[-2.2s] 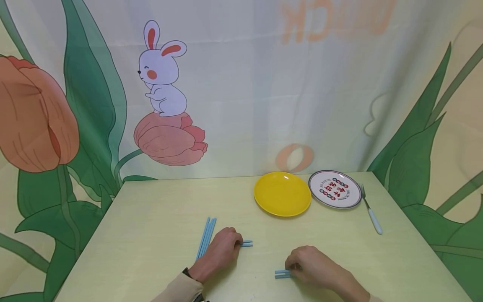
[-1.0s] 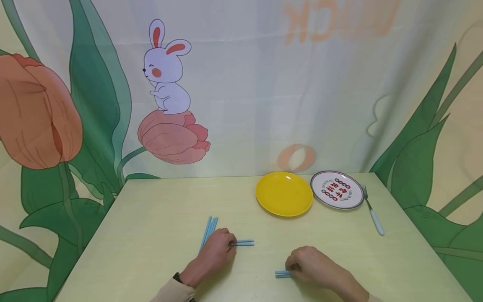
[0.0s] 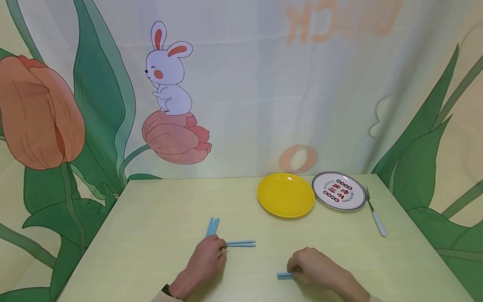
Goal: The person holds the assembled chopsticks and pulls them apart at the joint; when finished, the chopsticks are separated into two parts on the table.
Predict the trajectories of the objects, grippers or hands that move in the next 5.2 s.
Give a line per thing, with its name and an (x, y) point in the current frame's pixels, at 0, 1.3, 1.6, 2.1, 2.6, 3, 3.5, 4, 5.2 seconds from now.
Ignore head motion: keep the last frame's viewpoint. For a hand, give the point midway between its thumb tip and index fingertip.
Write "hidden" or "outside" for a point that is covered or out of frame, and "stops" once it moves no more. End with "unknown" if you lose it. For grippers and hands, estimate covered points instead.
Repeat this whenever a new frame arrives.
left hand: (228, 243) (214, 246) (212, 246) (211, 247) (210, 248) (209, 249) (207, 249) (206, 248) (210, 243)

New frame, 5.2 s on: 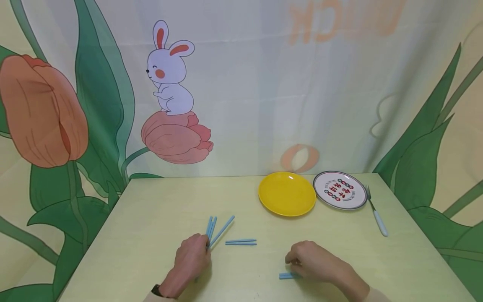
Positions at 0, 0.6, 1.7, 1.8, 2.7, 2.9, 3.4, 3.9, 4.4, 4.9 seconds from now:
light blue chopstick handle half: (225, 227) (236, 228) (253, 239) (254, 239) (262, 244) (264, 244) (267, 244) stops
light blue chopstick tip half: (210, 247) (217, 243) (229, 247) (229, 247) (238, 247) (239, 247) (242, 248) (244, 249) stops
left hand: (212, 241) (218, 239) (226, 242) (227, 242) (235, 241) (236, 241) (240, 240) (242, 242) stops
right hand: (284, 258) (282, 250) (276, 240) (275, 239) (268, 237) (267, 237) (266, 239) (266, 240) stops

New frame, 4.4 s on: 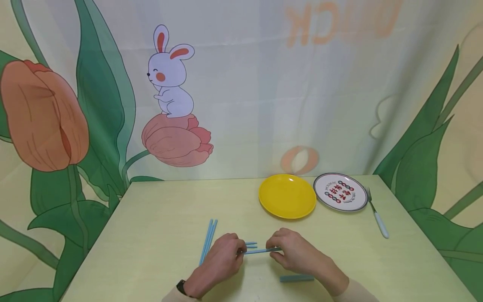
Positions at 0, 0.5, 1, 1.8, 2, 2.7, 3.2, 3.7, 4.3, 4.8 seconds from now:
light blue chopstick handle half: (269, 250) (268, 251) (268, 253) (298, 239) (305, 236) (296, 245) (296, 246) (295, 250) (296, 254) (296, 258)
light blue chopstick tip half: (245, 253) (246, 253) (246, 253) (217, 239) (209, 236) (226, 241) (229, 242) (234, 240) (238, 239) (241, 238)

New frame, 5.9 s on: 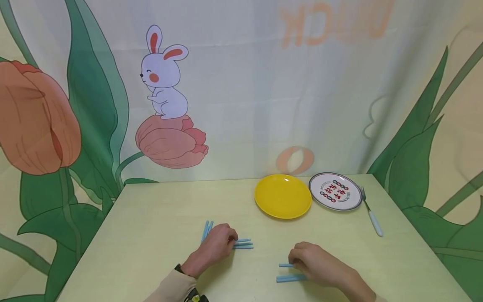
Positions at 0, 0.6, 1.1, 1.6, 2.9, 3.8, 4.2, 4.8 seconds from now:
left hand: (237, 233) (237, 234) (237, 234) (236, 235) (236, 234) (234, 235) (232, 237) (230, 241)

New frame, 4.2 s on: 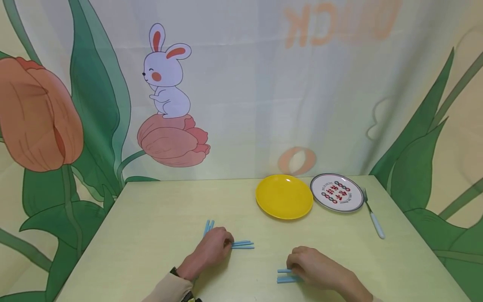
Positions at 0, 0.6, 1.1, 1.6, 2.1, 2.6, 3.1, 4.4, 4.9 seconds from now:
light blue two-piece chopstick: (211, 228) (211, 228) (211, 228) (211, 228) (211, 228) (211, 228) (208, 255) (212, 257) (206, 254)
left hand: (232, 237) (231, 241) (228, 246) (218, 250) (211, 252) (208, 254) (206, 255) (201, 257) (198, 254)

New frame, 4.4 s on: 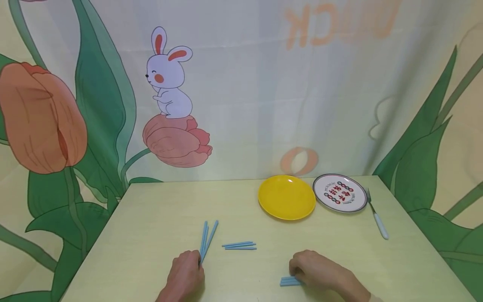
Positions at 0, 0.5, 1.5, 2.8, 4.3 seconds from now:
light blue two-piece chopstick: (207, 249) (201, 248) (210, 248) (225, 245) (244, 247)
left hand: (203, 256) (200, 253) (212, 243) (222, 240) (235, 238)
right hand: (289, 267) (288, 265) (286, 249) (281, 241) (277, 235)

